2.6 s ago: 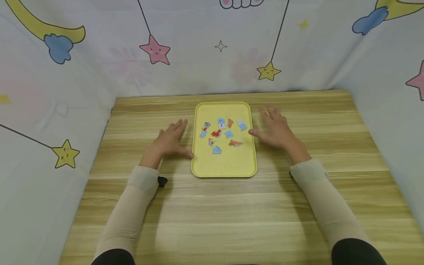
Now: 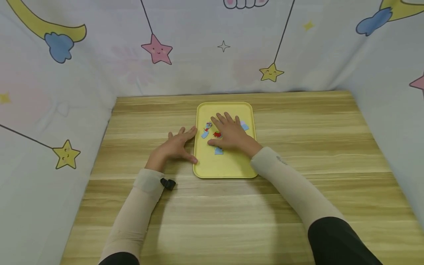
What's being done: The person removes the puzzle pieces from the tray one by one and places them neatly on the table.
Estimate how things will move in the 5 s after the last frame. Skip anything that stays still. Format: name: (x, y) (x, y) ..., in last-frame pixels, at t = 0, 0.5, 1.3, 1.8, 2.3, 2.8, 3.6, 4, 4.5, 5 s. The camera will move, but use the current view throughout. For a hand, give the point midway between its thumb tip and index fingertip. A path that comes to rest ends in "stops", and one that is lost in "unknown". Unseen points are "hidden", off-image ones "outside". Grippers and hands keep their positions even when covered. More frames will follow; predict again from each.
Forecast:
elongated blue puzzle piece with red detail: (207, 130) (207, 130) (207, 130) (206, 133) (205, 133) (209, 133) (223, 131) (232, 130) (246, 128) (258, 127)
right hand: (206, 129) (204, 128) (198, 130) (199, 133) (199, 133) (203, 133) (216, 132) (226, 131) (240, 129) (252, 127)

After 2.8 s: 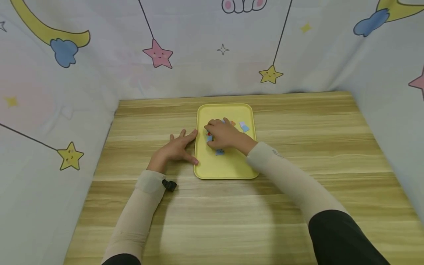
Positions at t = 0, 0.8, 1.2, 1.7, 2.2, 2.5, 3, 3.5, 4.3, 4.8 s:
elongated blue puzzle piece with red detail: (209, 135) (223, 132) (232, 131) (246, 129) (258, 128) (263, 130) (270, 133) (273, 136) (277, 138) (277, 138)
right hand: (203, 135) (216, 134) (226, 133) (240, 130) (252, 128) (257, 128) (263, 132) (266, 135) (269, 137) (270, 137)

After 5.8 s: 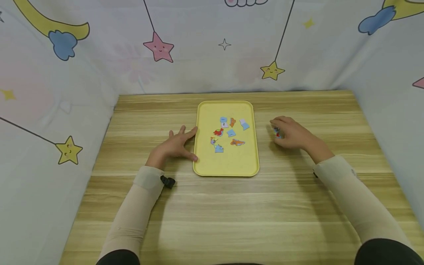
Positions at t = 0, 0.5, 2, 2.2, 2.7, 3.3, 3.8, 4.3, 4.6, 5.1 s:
right hand: (268, 129) (264, 127) (228, 135) (222, 138) (213, 144) (208, 146) (209, 146) (209, 147) (209, 147) (213, 144)

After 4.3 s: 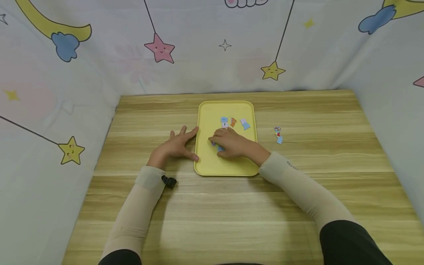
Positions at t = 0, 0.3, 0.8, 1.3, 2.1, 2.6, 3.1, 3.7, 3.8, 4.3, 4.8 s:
blue puzzle piece with yellow and purple detail: (217, 146) (217, 146) (221, 144) (228, 141) (245, 135) (260, 135) (268, 135) (280, 135) (282, 135) stops
right hand: (210, 147) (210, 147) (214, 144) (219, 140) (236, 135) (251, 133) (260, 133) (272, 133) (274, 133) stops

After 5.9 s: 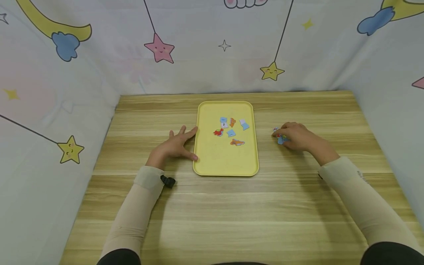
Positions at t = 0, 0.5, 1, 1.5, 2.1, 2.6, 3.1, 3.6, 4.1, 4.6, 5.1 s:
right hand: (272, 139) (272, 141) (273, 141) (272, 139) (267, 135) (263, 132) (258, 130) (253, 127) unknown

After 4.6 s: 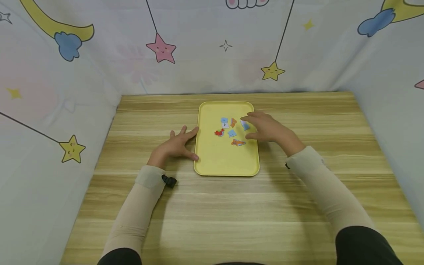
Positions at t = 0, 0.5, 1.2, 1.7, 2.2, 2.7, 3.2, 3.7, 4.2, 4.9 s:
red puzzle piece: (219, 132) (219, 132) (219, 132) (219, 132) (219, 132) (219, 133) (220, 136) (220, 137) (220, 137) (228, 134)
right hand: (240, 128) (234, 131) (225, 133) (221, 132) (216, 134) (214, 137) (214, 139) (215, 140) (215, 139) (221, 134)

